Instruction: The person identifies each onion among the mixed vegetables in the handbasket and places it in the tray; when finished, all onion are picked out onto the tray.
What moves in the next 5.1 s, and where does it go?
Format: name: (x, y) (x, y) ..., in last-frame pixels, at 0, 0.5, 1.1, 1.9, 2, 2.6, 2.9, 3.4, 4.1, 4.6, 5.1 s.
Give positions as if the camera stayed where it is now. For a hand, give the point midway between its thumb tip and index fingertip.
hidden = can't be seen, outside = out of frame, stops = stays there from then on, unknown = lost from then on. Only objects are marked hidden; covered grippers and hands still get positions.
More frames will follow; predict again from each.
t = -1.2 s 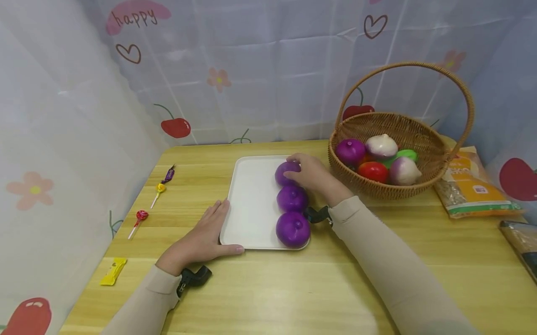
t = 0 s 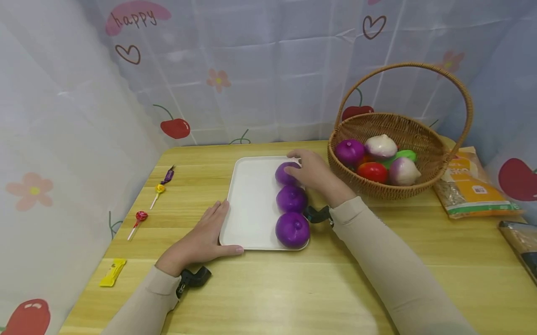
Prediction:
right hand: (288, 162) (282, 159) (292, 144) (330, 124) (338, 124) (374, 124) (382, 128) (380, 135) (379, 141) (378, 143) (377, 145)

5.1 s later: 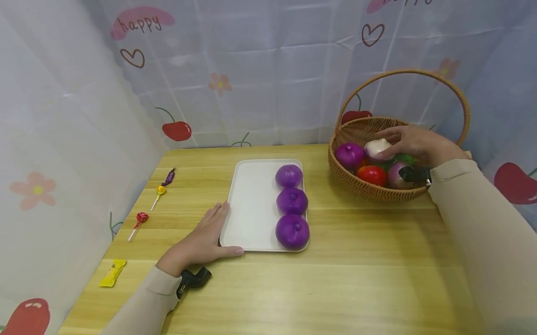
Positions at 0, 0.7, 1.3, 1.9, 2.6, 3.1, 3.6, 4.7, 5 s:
white onion with purple base: (378, 150) (379, 149) (380, 149) (379, 146) (372, 143) (365, 139) (340, 142) (261, 201) (253, 212)
right hand: (376, 148) (376, 149) (376, 150) (377, 145) (369, 141) (362, 137) (339, 142) (260, 203) (252, 214)

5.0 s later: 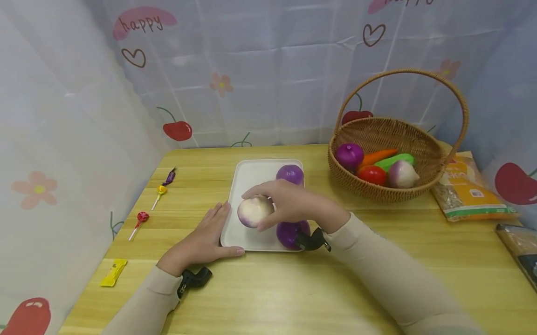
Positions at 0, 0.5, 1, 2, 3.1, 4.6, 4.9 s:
white onion with purple base: (255, 211) (253, 224) (252, 228) (255, 233) stops
right hand: (253, 214) (251, 227) (249, 229) (252, 225) (252, 209) (319, 144) (336, 140)

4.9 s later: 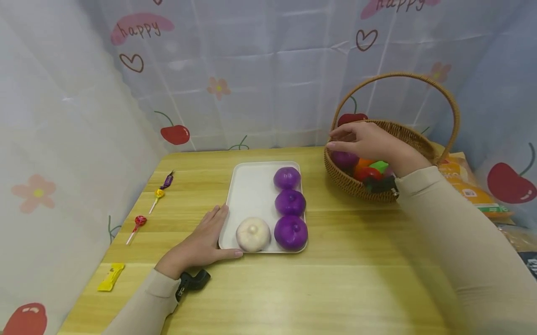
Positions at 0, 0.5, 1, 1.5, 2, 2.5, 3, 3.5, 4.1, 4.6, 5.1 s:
magenta-purple onion: (344, 159) (344, 159) (344, 159) (344, 159) (344, 157) (343, 156) (344, 155) (345, 155) (348, 151) (349, 143) (343, 141)
right hand: (331, 142) (346, 137) (350, 140) (351, 144) (348, 150) (343, 153) (341, 155) (342, 156) (344, 151) (345, 142) (340, 138)

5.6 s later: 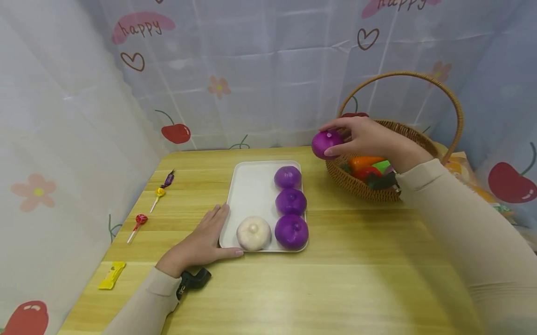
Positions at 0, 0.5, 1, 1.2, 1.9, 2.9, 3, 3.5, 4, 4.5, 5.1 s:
magenta-purple onion: (327, 144) (296, 157) (267, 178) (261, 189) (256, 201) stops
right hand: (325, 143) (294, 156) (263, 179) (257, 190) (252, 201) (331, 141) (342, 140) (370, 147) (381, 166) (384, 174) (383, 171)

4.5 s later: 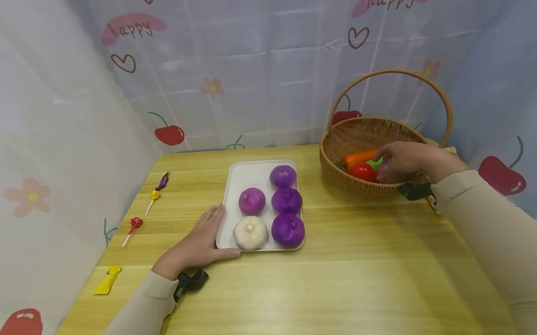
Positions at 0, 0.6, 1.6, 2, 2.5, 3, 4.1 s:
lilac and white onion: (388, 171) (384, 169) (374, 155) (359, 147) (330, 138) (299, 138) (255, 172)
right hand: (377, 170) (376, 168) (365, 148) (351, 140) (324, 133) (292, 134) (247, 172)

